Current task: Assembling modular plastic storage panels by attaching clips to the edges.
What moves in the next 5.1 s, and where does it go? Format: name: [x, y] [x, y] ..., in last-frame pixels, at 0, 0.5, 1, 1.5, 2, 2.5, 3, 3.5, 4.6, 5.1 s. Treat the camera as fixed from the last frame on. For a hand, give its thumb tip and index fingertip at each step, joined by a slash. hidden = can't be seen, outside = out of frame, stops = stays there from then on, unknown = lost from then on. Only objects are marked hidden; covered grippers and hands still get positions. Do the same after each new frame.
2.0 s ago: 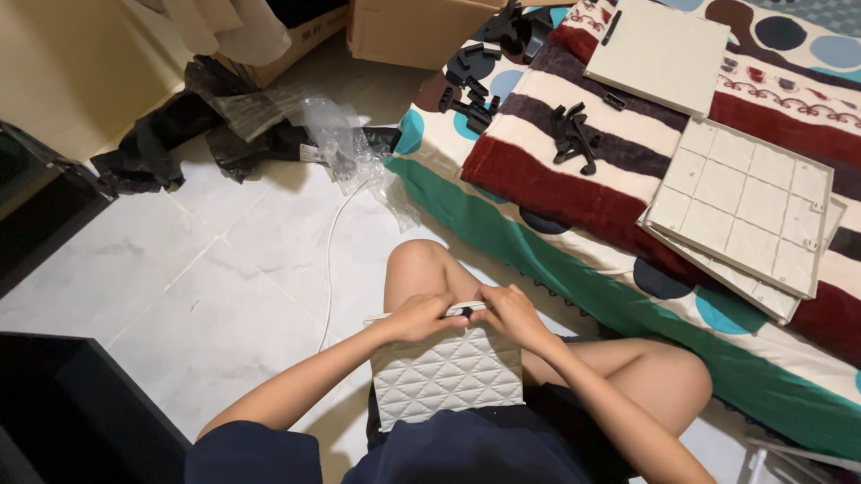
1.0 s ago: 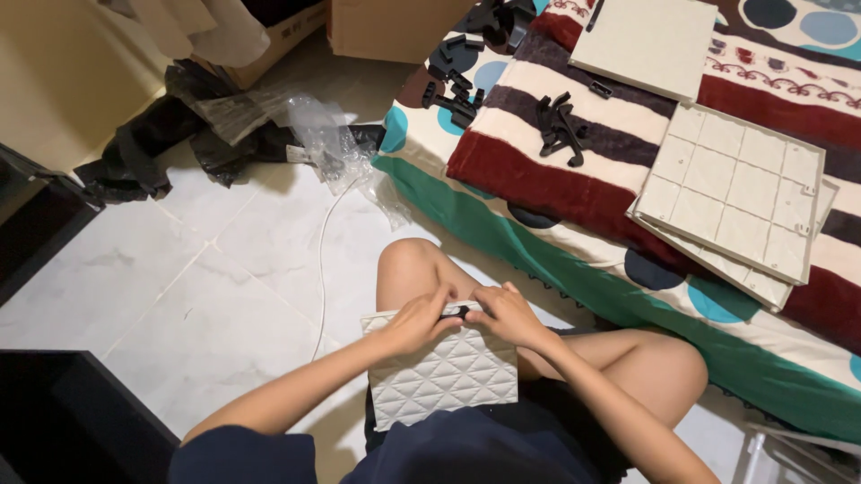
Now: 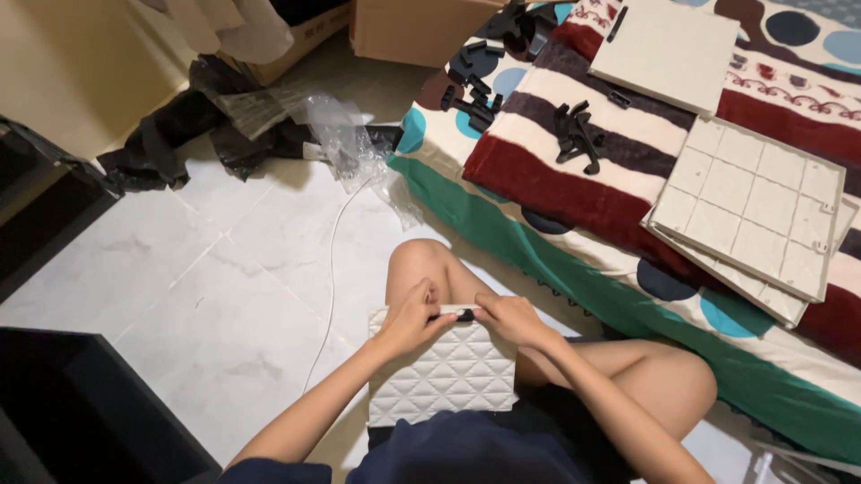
black plastic handle: [464, 316] [458, 318] [455, 322] [446, 322] [452, 321] [454, 323] [455, 323] [455, 325] [464, 314] [464, 313]
left hand: [455, 319]/[439, 314] [466, 324]/[452, 302] [462, 331]/[454, 319] [454, 329]/[440, 322] [461, 331]/[455, 311] [462, 332]/[453, 316] [461, 334]/[452, 323] [463, 333]/[445, 322] [469, 326]/[457, 310] [469, 322]/[459, 307]
right hand: [475, 310]/[486, 308] [474, 320]/[480, 316] [469, 325]/[482, 317] [620, 376]/[616, 366] [464, 327]/[461, 307] [466, 322]/[465, 314] [468, 322]/[464, 316] [476, 326]/[474, 316] [478, 318]/[478, 309] [477, 319]/[479, 310]

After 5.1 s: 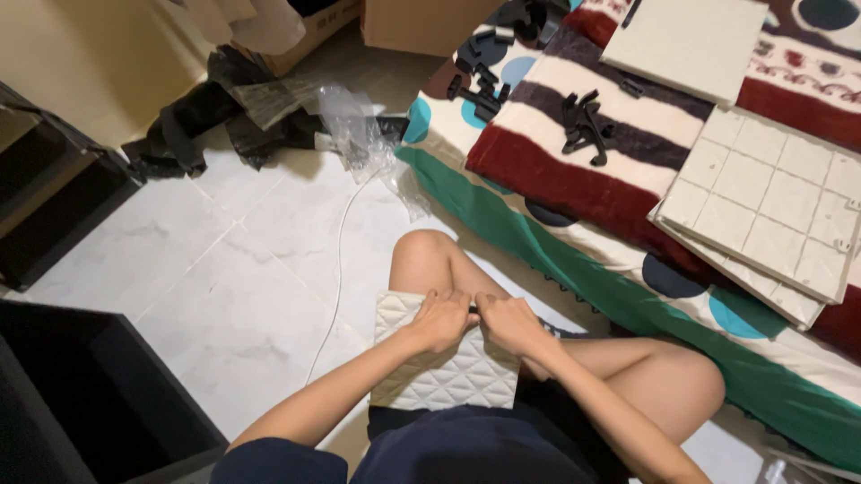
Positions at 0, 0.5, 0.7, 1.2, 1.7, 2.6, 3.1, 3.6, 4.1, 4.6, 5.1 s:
white quilted plastic panel: [445, 359] [449, 356] [448, 354] [448, 354] [450, 346] [477, 279] [559, 173] [552, 179] [569, 188] [554, 196] [542, 204]
black plastic handle: [472, 309] [473, 306] [473, 305] [466, 304] [449, 308] [485, 277] [532, 198] [530, 190] [570, 200] [538, 211] [516, 233]
left hand: [477, 318]/[468, 303] [480, 315]/[468, 301] [478, 314]/[469, 301] [470, 314]/[465, 303] [457, 300]/[456, 297] [472, 287]/[473, 281] [526, 196]/[518, 194] [517, 190]/[520, 191] [576, 168]/[582, 174] [537, 167]/[537, 187] [513, 186]/[523, 181]
right hand: [485, 316]/[487, 307] [494, 315]/[489, 306] [493, 313]/[489, 308] [485, 313]/[486, 304] [480, 288]/[484, 282] [491, 278]/[482, 283] [546, 185]/[534, 194] [540, 185]/[528, 203] [599, 189]/[568, 210] [558, 204]/[533, 232] [525, 220]/[513, 246]

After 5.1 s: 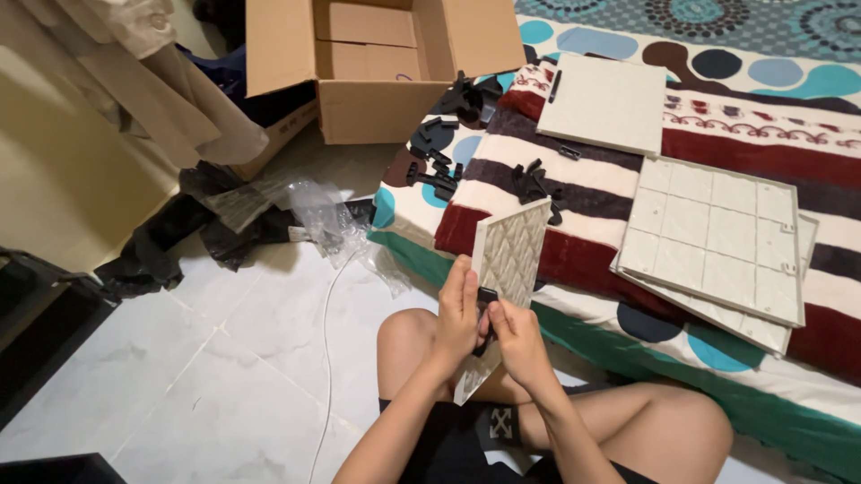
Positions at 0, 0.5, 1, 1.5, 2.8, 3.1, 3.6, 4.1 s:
white quilted plastic panel: [503, 285] [511, 289] [520, 296] [524, 300] [479, 300] [472, 299] [474, 299] [516, 242]
black plastic handle: [484, 317] [495, 321] [508, 334] [519, 344] [476, 321] [476, 319] [488, 341] hidden
left hand: [472, 274]/[481, 266] [485, 276]/[497, 280] [505, 284]/[519, 281] [514, 286]/[524, 284] [485, 334]/[462, 304] [478, 326]/[463, 299] [480, 344]/[466, 316] [380, 368]/[460, 341]
right hand: [491, 303]/[484, 328] [507, 299]/[494, 324] [513, 310]/[515, 331] [523, 316]/[525, 322] [488, 327]/[498, 269] [490, 309]/[503, 274] [501, 334]/[528, 309] [557, 397]/[534, 398]

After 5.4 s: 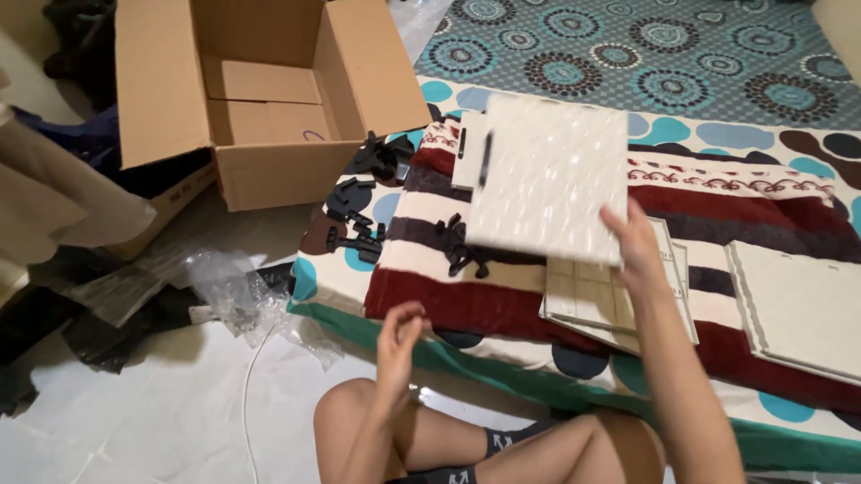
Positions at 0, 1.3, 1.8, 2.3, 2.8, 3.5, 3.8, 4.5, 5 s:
white quilted plastic panel: [550, 179] [528, 157] stops
white quilted plastic panel: [596, 288] [596, 288] [596, 288] [596, 288] [628, 264] [616, 230] [616, 249] [536, 359] [508, 394]
black plastic handle: [476, 255] [478, 258] [556, 261] [705, 315] [745, 345] [745, 364] [728, 369] [610, 353] [517, 348]
left hand: [419, 319]/[419, 308] [434, 410]/[444, 410] [460, 376]/[466, 377] [601, 287]/[594, 273] [653, 329]/[661, 321] [581, 216]/[567, 221] [508, 231]/[501, 226] [442, 298]/[444, 302] [436, 331]/[436, 336]
right hand: [600, 207]/[602, 192] [473, 266]/[488, 260] [558, 264]/[565, 267] [693, 321]/[705, 332] [740, 351]/[740, 358] [744, 365]/[733, 357] [727, 369]/[711, 357] [604, 366]/[613, 345] [522, 344]/[526, 337]

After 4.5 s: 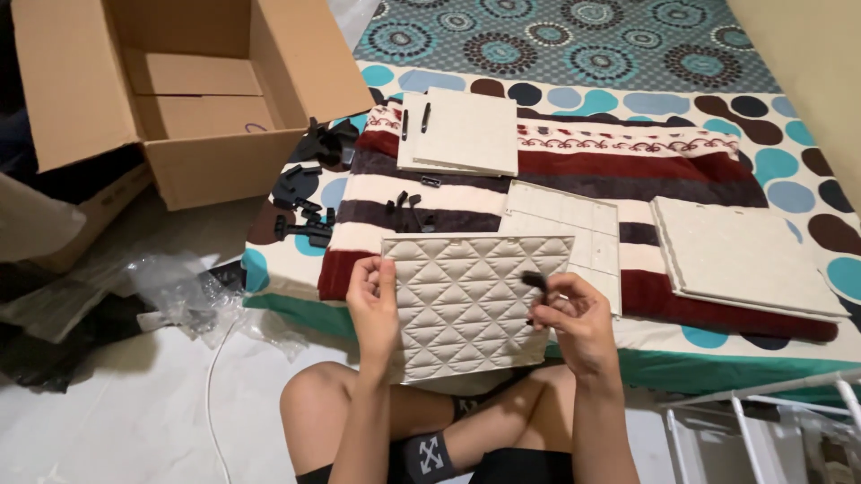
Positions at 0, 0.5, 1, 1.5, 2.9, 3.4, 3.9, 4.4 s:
white quilted plastic panel: [474, 304] [456, 340] [441, 335] [425, 367] [390, 453] [393, 458] [393, 458] [398, 413]
black plastic handle: [538, 290] [455, 292] [437, 293] [427, 313] [389, 395] [394, 401] [395, 403] [515, 330]
left hand: [387, 263]/[390, 267] [386, 297]/[386, 302] [376, 298]/[378, 306] [370, 315]/[369, 321] [383, 390]/[370, 380] [393, 405]/[375, 394] [391, 408]/[382, 390] [347, 383]/[337, 375]
right hand: [541, 310]/[548, 290] [465, 297]/[469, 291] [448, 295]/[457, 289] [438, 312]/[442, 311] [400, 398]/[405, 393] [403, 398]/[407, 393] [405, 400]/[410, 395] [516, 301]/[512, 310]

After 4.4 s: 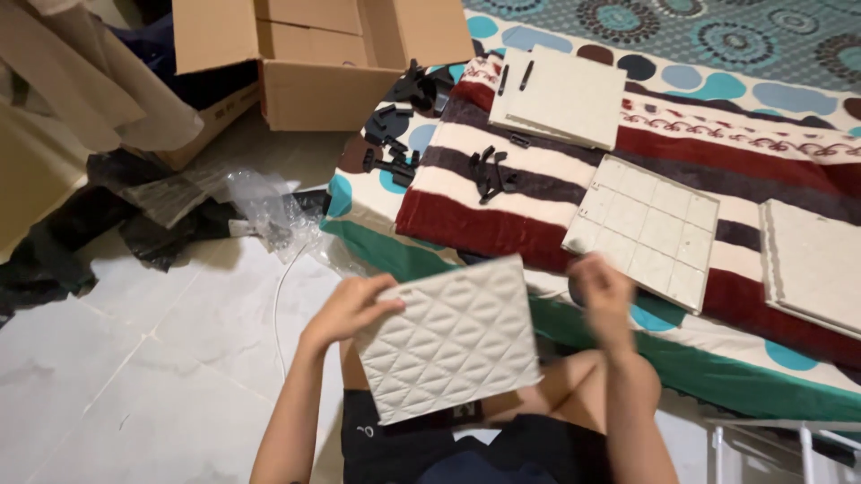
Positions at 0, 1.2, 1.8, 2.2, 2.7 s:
white quilted plastic panel: [447, 339] [531, 205] stops
black plastic handle: [577, 288] [625, 222] stops
left hand: [403, 305]/[394, 298] [510, 281]/[495, 227] [495, 300]/[473, 236] stops
right hand: [581, 265]/[575, 274] [524, 270]/[553, 246] [504, 290]/[543, 249] stops

